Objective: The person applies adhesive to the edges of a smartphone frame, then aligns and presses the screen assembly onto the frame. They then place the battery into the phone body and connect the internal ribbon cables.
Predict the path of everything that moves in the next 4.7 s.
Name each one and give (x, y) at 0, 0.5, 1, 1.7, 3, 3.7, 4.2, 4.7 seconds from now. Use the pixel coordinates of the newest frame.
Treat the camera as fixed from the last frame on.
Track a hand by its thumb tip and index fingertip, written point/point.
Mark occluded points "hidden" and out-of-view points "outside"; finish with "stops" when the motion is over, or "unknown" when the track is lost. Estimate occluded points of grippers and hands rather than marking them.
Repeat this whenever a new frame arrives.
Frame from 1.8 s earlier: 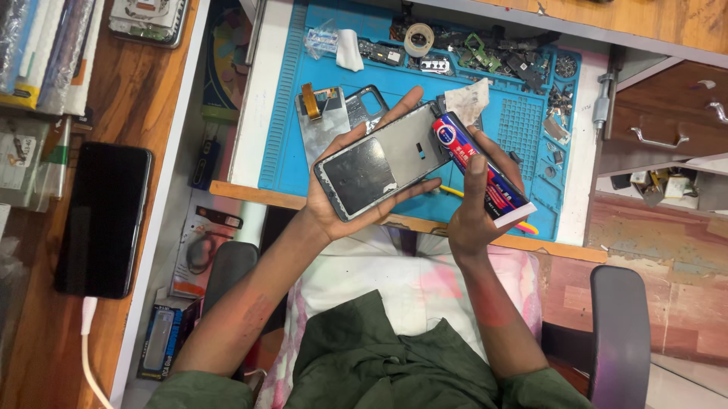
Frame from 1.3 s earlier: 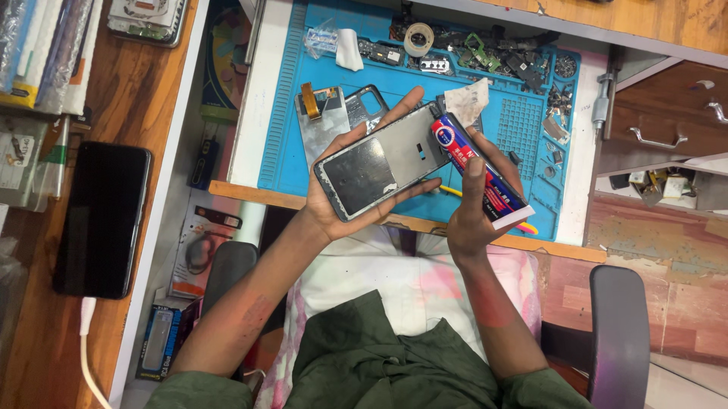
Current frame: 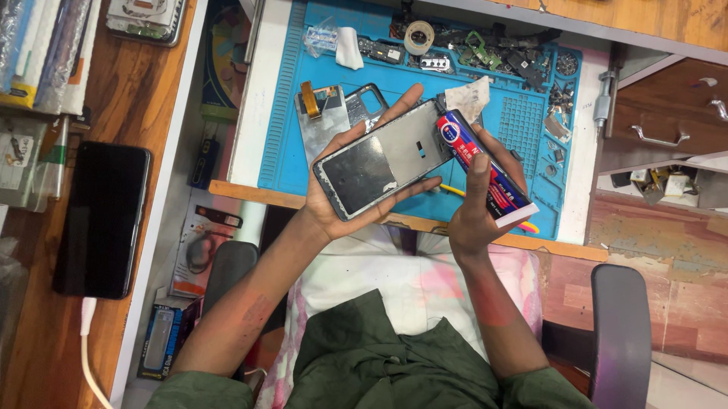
smartphone frame: (384, 160) (384, 159) (385, 158) (388, 163) (387, 162) (385, 168) (385, 179) (385, 181)
red and blue adhesive tube: (483, 165) (484, 165) (485, 164) (485, 165) (483, 165) (485, 170) (451, 178) (447, 179)
left hand: (359, 118)/(420, 92) (361, 119)/(420, 92) (360, 120)/(418, 90) (363, 144)/(417, 92) (362, 147)/(411, 90) (359, 185)/(397, 80) (366, 121)/(414, 98) (365, 120)/(416, 99)
right hand: (480, 158)/(485, 135) (482, 158)/(487, 134) (483, 157)/(488, 135) (479, 155)/(482, 134) (479, 155)/(482, 133) (486, 164)/(490, 142) (441, 176)/(454, 150) (433, 177)/(448, 149)

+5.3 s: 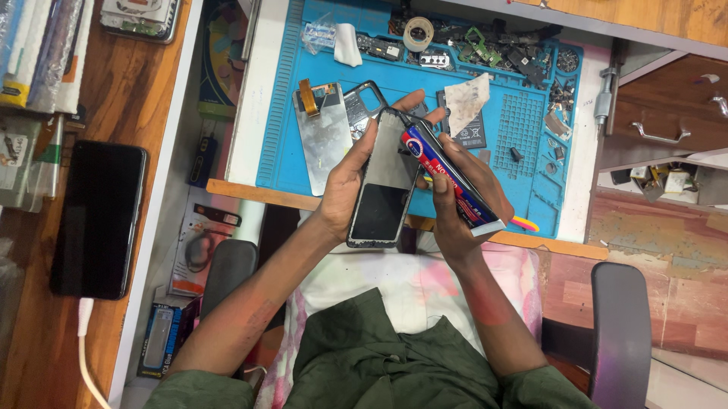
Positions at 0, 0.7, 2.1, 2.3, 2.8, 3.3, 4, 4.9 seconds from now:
right hand: (436, 173)/(451, 147) (438, 173)/(451, 146) (442, 171)/(454, 146) (446, 167)/(457, 144) (448, 168)/(458, 143) stops

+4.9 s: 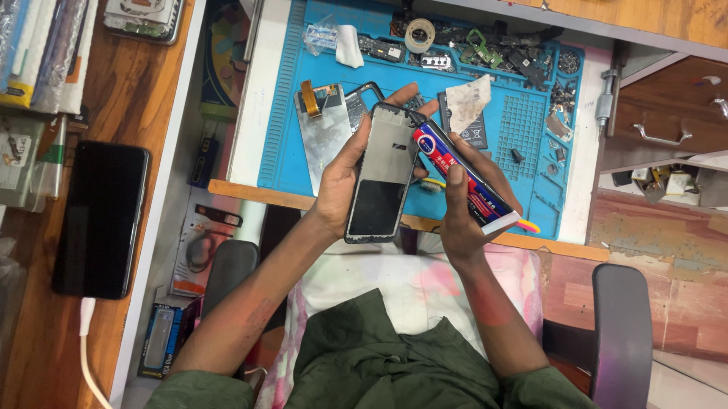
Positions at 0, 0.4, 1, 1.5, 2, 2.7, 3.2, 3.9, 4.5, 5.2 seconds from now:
left hand: (360, 113)/(410, 90) (360, 113)/(412, 87) (357, 113)/(408, 88) (358, 114)/(408, 88) (352, 110)/(406, 83) (354, 112)/(406, 84) (348, 109)/(403, 83) stops

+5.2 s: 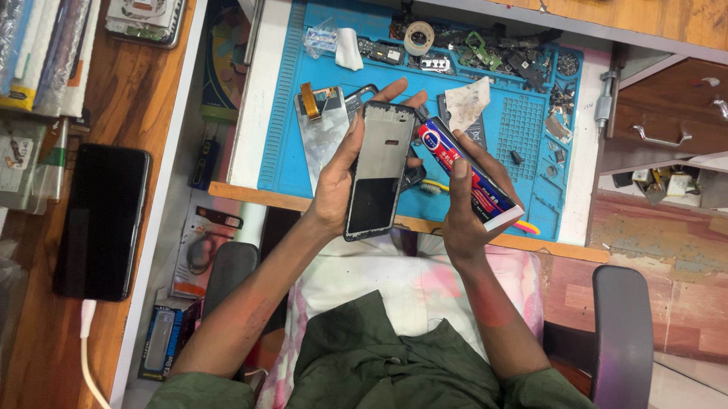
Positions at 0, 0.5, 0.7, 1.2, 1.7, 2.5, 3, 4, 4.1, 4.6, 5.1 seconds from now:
smartphone frame: (380, 172) (378, 171) (379, 172) (379, 172) (380, 173) (393, 165) (443, 195) (390, 155) (391, 156) stops
red and blue adhesive tube: (468, 170) (467, 171) (467, 171) (466, 173) (467, 174) (469, 150) (536, 141) (414, 196) stops
left hand: (352, 118)/(400, 82) (352, 119)/(397, 84) (352, 117)/(397, 88) (352, 119)/(399, 84) (353, 122)/(398, 90) (384, 191)/(307, 97) (364, 134)/(452, 123) (367, 123)/(418, 100) (369, 123)/(421, 103) (375, 125)/(426, 104) (375, 125)/(427, 105)
right hand: (459, 161)/(466, 140) (458, 161)/(467, 140) (459, 162)/(468, 141) (457, 164)/(464, 141) (458, 164)/(467, 142) (506, 160)/(467, 141) (579, 151)/(544, 129) (403, 189)/(404, 166) stops

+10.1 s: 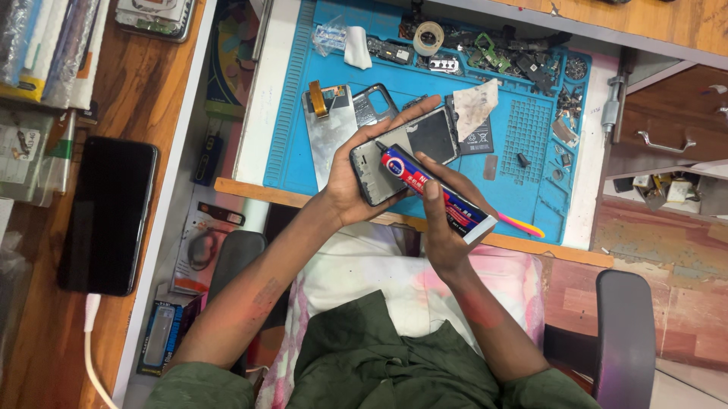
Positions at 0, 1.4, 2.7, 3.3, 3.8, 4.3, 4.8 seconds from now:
red and blue adhesive tube: (437, 192) (446, 188) (447, 187) (446, 187) (449, 187) (447, 187) (454, 184)
right hand: (428, 182)/(430, 161) (440, 178)/(442, 157) (443, 175)/(442, 156) (443, 176)/(442, 156) (445, 176)/(446, 155) (442, 176)/(442, 156) (451, 172)/(450, 154)

